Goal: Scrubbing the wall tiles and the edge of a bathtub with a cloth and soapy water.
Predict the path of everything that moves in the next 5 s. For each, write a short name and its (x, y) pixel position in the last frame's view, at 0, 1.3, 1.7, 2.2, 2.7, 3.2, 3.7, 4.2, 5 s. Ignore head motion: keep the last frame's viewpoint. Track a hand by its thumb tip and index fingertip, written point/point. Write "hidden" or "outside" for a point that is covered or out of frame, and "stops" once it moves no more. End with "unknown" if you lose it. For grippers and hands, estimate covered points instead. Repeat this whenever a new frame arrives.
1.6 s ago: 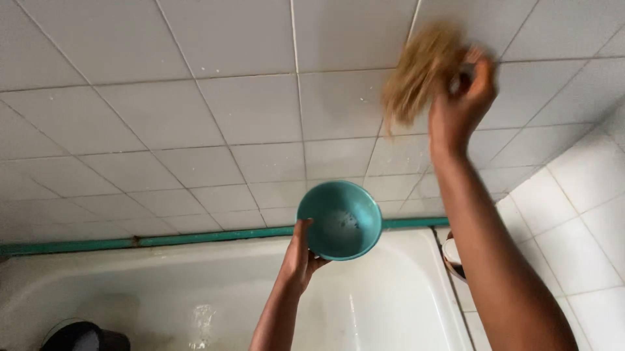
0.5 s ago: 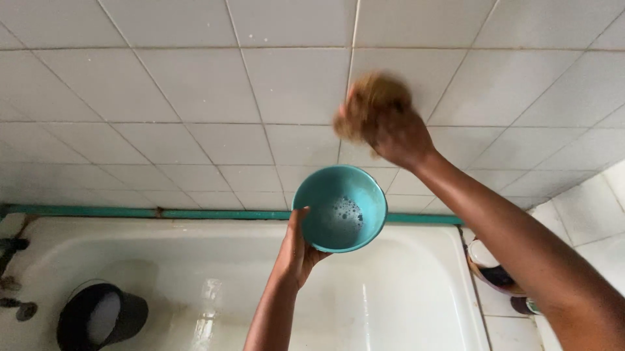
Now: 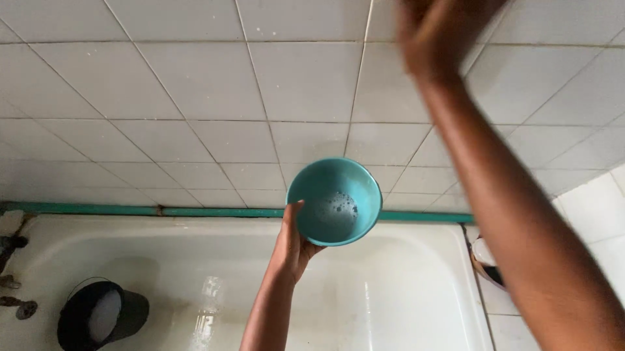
teal plastic bowl: (334, 202) (338, 248) (341, 194) (320, 194) (312, 198) (309, 195) (312, 205) (287, 234) (296, 235)
brown fibrous scrubbing cloth: hidden (335, 265) (425, 61) (360, 41) (332, 95) (304, 6) outside (325, 146) (323, 120)
left hand: (299, 202)/(306, 205) (301, 239)/(307, 237) (293, 197)/(312, 199) (274, 193)/(294, 195) (272, 200)/(293, 200) (267, 200)/(284, 202) (270, 209)/(285, 212) (251, 241)/(269, 243) (259, 242)/(276, 242)
right hand: (410, 9)/outside (327, 259)/(329, 237) (415, 31)/(459, 13) (352, 65)/(327, 24) (322, 105)/(306, 73) (264, 57)/outside (352, 60)/outside (319, 169)/(293, 161) (319, 136)/(289, 132)

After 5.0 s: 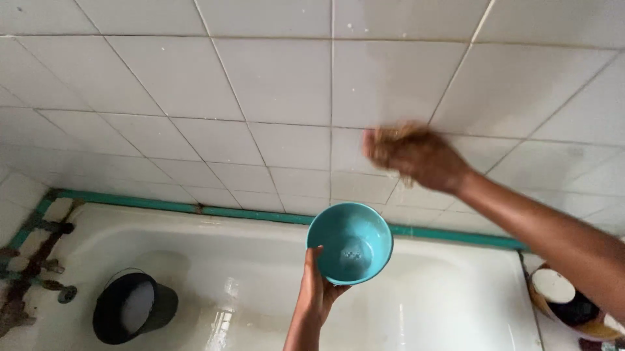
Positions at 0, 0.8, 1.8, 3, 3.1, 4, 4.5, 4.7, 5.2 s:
teal plastic bowl: (350, 244) (359, 249) (391, 236) (394, 247) (391, 248) (390, 305) (402, 313) (414, 282) (419, 239)
brown fibrous scrubbing cloth: (398, 141) (455, 144) (609, 81) (458, 169) (427, 164) (399, 291) (403, 318) (451, 271) (479, 192)
left hand: (318, 246)/(328, 247) (326, 249)/(331, 252) (365, 233)/(359, 239) (366, 247)/(360, 249) (361, 248)/(358, 251) (352, 290)/(356, 284) (363, 299)/(370, 298) (375, 275)/(376, 271) (393, 240)/(386, 234)
right hand: (391, 155)/(365, 149) (451, 143)/(435, 129) (544, 96)/(619, 58) (491, 158)/(488, 160) (471, 157)/(463, 156) (397, 270)/(410, 255) (393, 312)/(390, 311) (452, 249)/(444, 251) (483, 198)/(494, 190)

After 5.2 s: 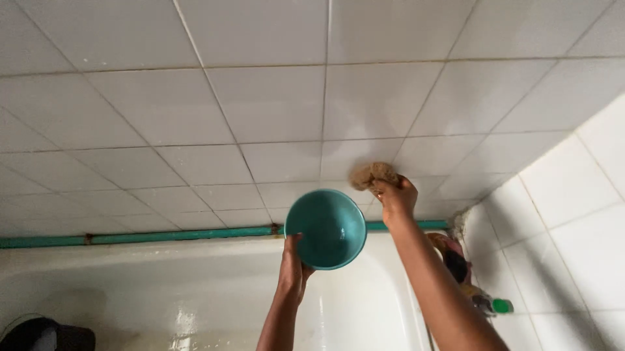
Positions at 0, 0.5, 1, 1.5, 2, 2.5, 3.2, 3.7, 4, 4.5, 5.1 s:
teal plastic bowl: (325, 229) (334, 240) (322, 228) (309, 231) (309, 224) (315, 221) (320, 219) (321, 226) (323, 233) (337, 226) (340, 207)
brown fibrous scrubbing cloth: (373, 176) (374, 172) (359, 190) (353, 208) (354, 189) (372, 149) (379, 166) (405, 115) (448, 127) (401, 107) (372, 74)
left hand: (297, 233)/(298, 230) (300, 237)/(304, 241) (296, 229)/(295, 229) (281, 239)/(279, 234) (283, 231)/(284, 232) (290, 229)/(288, 229) (289, 227)/(292, 228) (292, 228)/(296, 230) (293, 235)/(295, 239) (305, 223)/(309, 232) (306, 201)/(308, 212)
right hand: (376, 181)/(385, 173) (379, 174)/(385, 169) (363, 177)/(366, 180) (358, 201)/(354, 203) (360, 189)/(364, 184) (372, 144)/(389, 140) (388, 171)/(408, 171) (394, 126)/(427, 115) (448, 131)/(476, 121) (392, 118)/(404, 103) (375, 100)/(380, 73)

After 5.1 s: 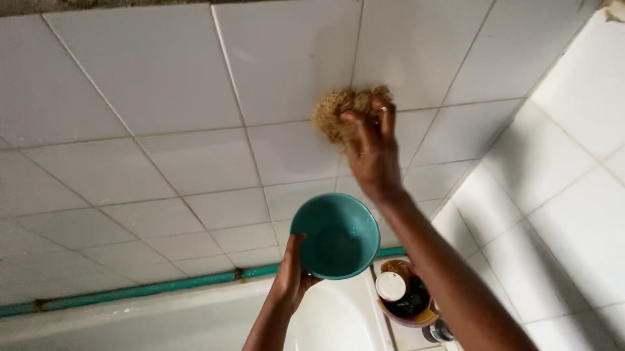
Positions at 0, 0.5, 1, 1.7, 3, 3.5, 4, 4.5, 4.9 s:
teal plastic bowl: (335, 236) (340, 231) (348, 225) (293, 259) (251, 304) (273, 296) (274, 294) (287, 330) outside
brown fibrous scrubbing cloth: (348, 113) (490, 13) (583, 43) (450, 91) (339, 215) (372, 187) (364, 167) (330, 294) outside
left hand: (301, 234)/(305, 245) (304, 225)/(306, 232) (312, 225)/(318, 228) (261, 270)/(265, 265) (217, 326)/(224, 325) (238, 311)/(245, 310) (239, 310)/(247, 310) (252, 332)/(259, 332) outside
right hand: (353, 135)/(354, 112) (393, 59)/(414, 14) (516, 74)/(550, 40) (408, 112)/(425, 85) (346, 213)/(346, 208) (375, 188)/(389, 179) (354, 170)/(374, 159) (354, 281)/(339, 274) outside

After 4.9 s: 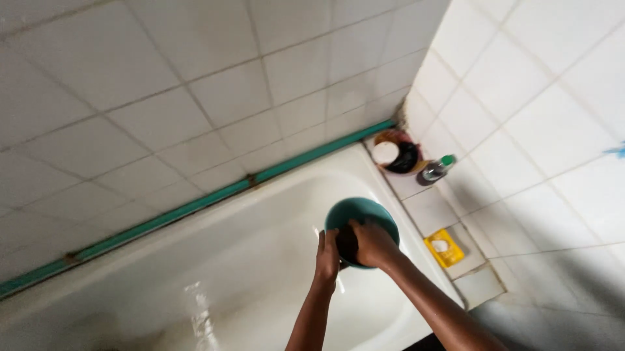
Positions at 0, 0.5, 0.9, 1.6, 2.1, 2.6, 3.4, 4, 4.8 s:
teal plastic bowl: (361, 231) (403, 227) (387, 229) (381, 227) (396, 231) (380, 232) (365, 232) (388, 200) (286, 253)
brown fibrous scrubbing cloth: (349, 244) (435, 225) (430, 204) (412, 191) (418, 201) stops
yellow soap dish with soap: (443, 249) (443, 249) (443, 249) (443, 249) (435, 239) (408, 239) (329, 266) stops
dark bottle with green cap: (436, 171) (436, 171) (436, 171) (436, 171) (436, 171) (436, 171) (436, 171) (429, 172) (312, 242)
left hand: (332, 230)/(336, 230) (376, 222)/(377, 225) (368, 229)/(364, 230) (369, 223)/(357, 230) (382, 225)/(370, 233) (370, 232)/(359, 238) (351, 233)/(343, 235) (369, 202)/(364, 206) (273, 262)/(270, 267)
right hand: (357, 248)/(352, 224) (424, 208)/(419, 199) (436, 185)/(431, 188) (406, 196)/(412, 186) (436, 236)/(438, 230) (410, 233)/(408, 227) (414, 210)/(425, 199) (429, 180)/(434, 176) (308, 244)/(310, 239)

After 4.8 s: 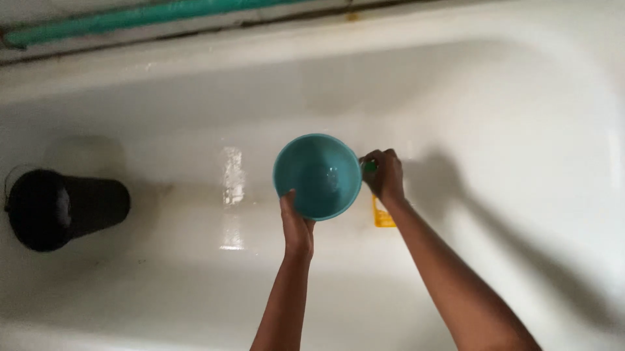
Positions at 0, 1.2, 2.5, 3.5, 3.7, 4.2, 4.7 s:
teal plastic bowl: (317, 176) (518, 138) (310, 200) (615, 74) (589, 60) (556, 73) (560, 64)
dark bottle with green cap: (368, 168) (351, 164) stops
broken pink-orange basin holding a white-lidded tub and black bag: hidden outside (285, 167) stops
left hand: (288, 190)/(286, 184) (483, 141)/(456, 136) (281, 213)/(280, 208) (574, 92)/(541, 55) (568, 84)/(509, 75) (543, 81)/(495, 92) (549, 74)/(492, 89)
right hand: (362, 166)/(366, 159) outside (395, 200)/(397, 190) outside/(600, 99) outside outside outside

